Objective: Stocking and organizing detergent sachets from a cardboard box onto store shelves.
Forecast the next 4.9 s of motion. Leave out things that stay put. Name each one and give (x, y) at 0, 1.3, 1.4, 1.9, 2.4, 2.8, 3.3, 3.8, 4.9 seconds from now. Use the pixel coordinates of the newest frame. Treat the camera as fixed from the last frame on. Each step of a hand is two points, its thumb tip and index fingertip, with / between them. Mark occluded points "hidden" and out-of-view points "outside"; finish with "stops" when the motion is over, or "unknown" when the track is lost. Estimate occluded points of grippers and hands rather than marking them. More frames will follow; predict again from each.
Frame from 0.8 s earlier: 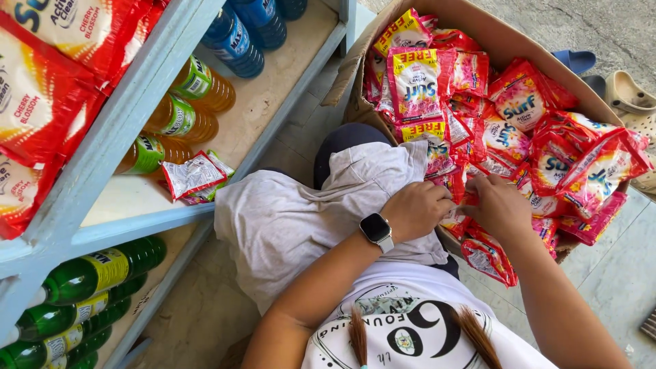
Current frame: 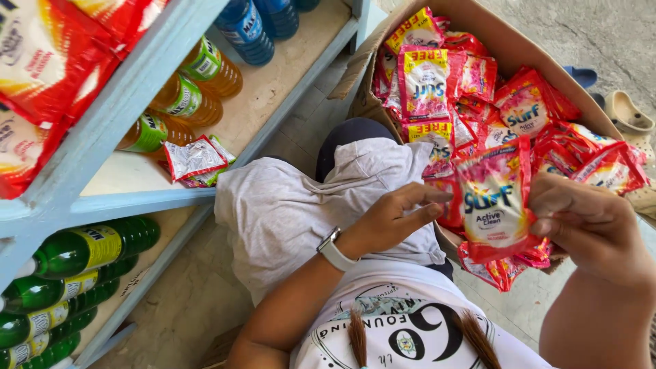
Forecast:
strip of red Surf detergent sachets: (492, 201) (340, 191) (351, 205) (344, 209) (342, 218) (338, 234) (349, 227) (374, 263) (336, 231)
left hand: (438, 212)/(449, 196) (323, 240)/(315, 225) (319, 275)/(311, 265) (322, 261)/(309, 234) (323, 248)/(307, 244) (347, 256)/(321, 247) (360, 242)/(349, 209) (361, 284)/(378, 277) (327, 221)/(296, 174)
right hand: (534, 222)/(538, 222) (376, 225)/(364, 202) (399, 233)/(404, 217) (379, 231)/(378, 218) (383, 218)/(378, 210) (370, 233)/(365, 229) (395, 205)/(395, 210) (376, 176)/(329, 199) (349, 192)/(317, 198)

